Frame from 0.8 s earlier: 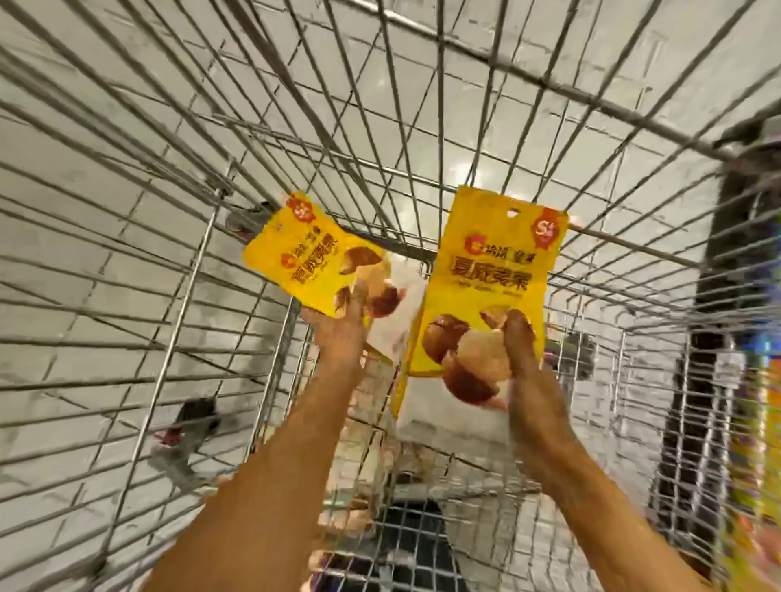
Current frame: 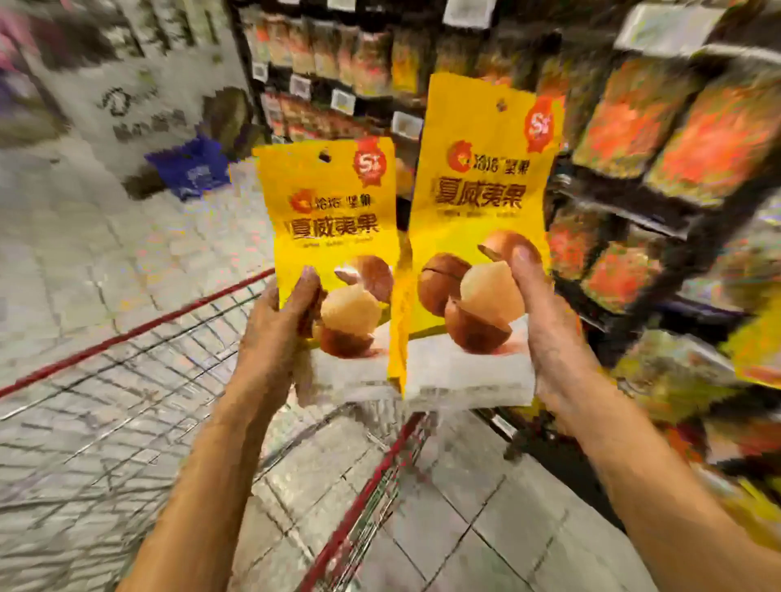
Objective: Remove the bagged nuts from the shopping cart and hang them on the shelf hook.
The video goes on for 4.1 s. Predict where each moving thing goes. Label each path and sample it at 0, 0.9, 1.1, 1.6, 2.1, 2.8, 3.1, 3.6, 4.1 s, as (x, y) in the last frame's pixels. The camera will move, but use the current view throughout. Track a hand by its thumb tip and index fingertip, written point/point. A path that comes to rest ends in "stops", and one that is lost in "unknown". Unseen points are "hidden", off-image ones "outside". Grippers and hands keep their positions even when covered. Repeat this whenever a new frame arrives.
small yellow macadamia nut bag: (334, 271) outside outside outside outside hidden hidden hidden hidden
large yellow macadamia nut bag: (476, 244) hidden hidden hidden outside outside outside outside outside
left hand: (332, 264)/(338, 287) outside outside outside outside outside outside outside outside

